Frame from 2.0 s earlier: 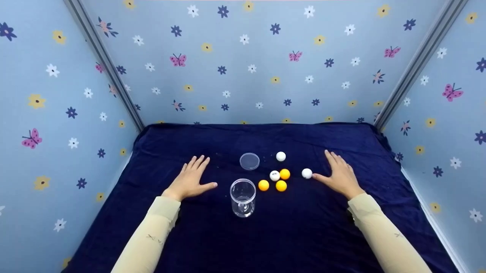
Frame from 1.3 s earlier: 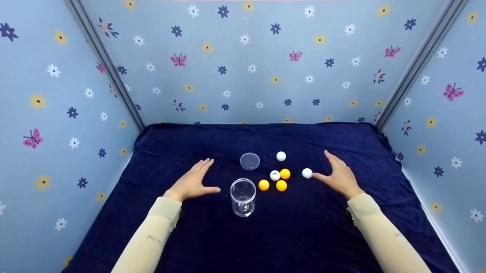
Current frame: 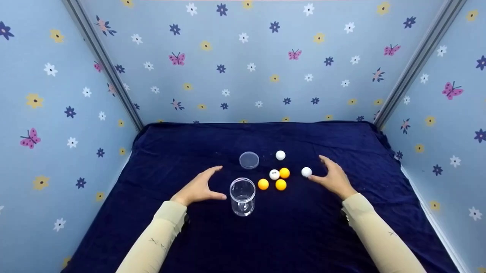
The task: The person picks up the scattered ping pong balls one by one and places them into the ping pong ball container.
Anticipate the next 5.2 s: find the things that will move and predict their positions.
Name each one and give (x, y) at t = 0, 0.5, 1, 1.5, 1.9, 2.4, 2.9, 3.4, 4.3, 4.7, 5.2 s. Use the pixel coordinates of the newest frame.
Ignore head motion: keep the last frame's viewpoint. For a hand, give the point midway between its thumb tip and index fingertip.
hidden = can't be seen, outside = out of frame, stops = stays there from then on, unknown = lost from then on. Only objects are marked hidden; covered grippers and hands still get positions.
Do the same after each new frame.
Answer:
white ping pong ball: (306, 172) (306, 172) (306, 172) (306, 172) (306, 172) (306, 172) (306, 172) (307, 168) (303, 163) (301, 162) (297, 163)
left hand: (218, 178) (222, 180) (227, 183) (232, 188) (235, 189) (237, 192) stops
right hand: (309, 163) (307, 164) (304, 165) (302, 165) (300, 166) (299, 166) (299, 167) (299, 164) (296, 159) (293, 159) (289, 159)

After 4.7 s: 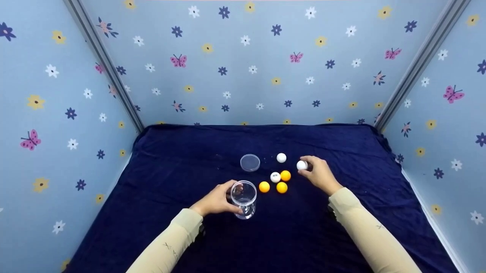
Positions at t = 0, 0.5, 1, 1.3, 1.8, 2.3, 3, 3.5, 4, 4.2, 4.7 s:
white ping pong ball: (302, 165) (298, 166) (292, 166) (287, 167) (281, 170) (274, 175) (265, 180) (259, 183) (253, 187) (250, 189) (246, 192)
right hand: (295, 162) (291, 162) (284, 163) (280, 164) (273, 167) (266, 171) (257, 178) (252, 182) (246, 184) (244, 186) (240, 189)

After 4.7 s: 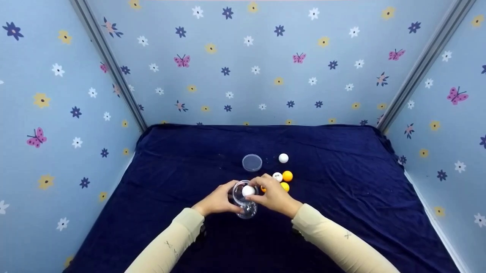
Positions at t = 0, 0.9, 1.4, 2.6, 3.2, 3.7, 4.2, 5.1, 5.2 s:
white ping pong ball: (248, 191) (247, 195) (242, 200) stops
right hand: (242, 189) (241, 191) (242, 189) (263, 175) (270, 178) (274, 181) (275, 184) stops

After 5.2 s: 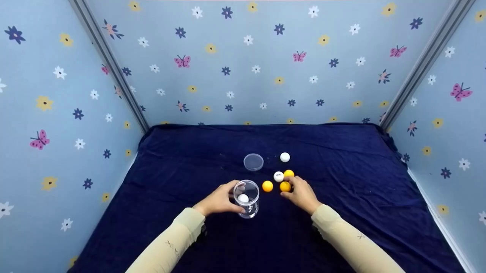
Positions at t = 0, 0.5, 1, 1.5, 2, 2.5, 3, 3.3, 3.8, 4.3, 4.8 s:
orange ping pong ball: (286, 187) (285, 187) (285, 186) (285, 184) (286, 182) (285, 178) (285, 175) (284, 174) (281, 174) (277, 175) (272, 178)
right hand: (276, 184) (277, 184) (277, 183) (278, 180) (278, 178) (277, 175) (278, 172) (277, 171) (273, 171) (270, 172) (265, 174)

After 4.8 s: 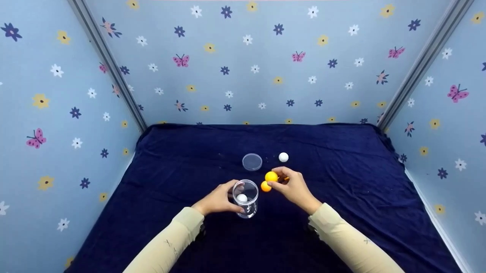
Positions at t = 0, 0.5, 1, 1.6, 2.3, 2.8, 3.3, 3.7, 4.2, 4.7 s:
orange ping pong ball: (271, 177) (264, 179) (258, 182) (251, 189) (249, 193) (248, 194) (248, 210) stops
right hand: (264, 174) (257, 176) (253, 178) (244, 186) (243, 190) (242, 190) (246, 186) (252, 182) (259, 183) (263, 184)

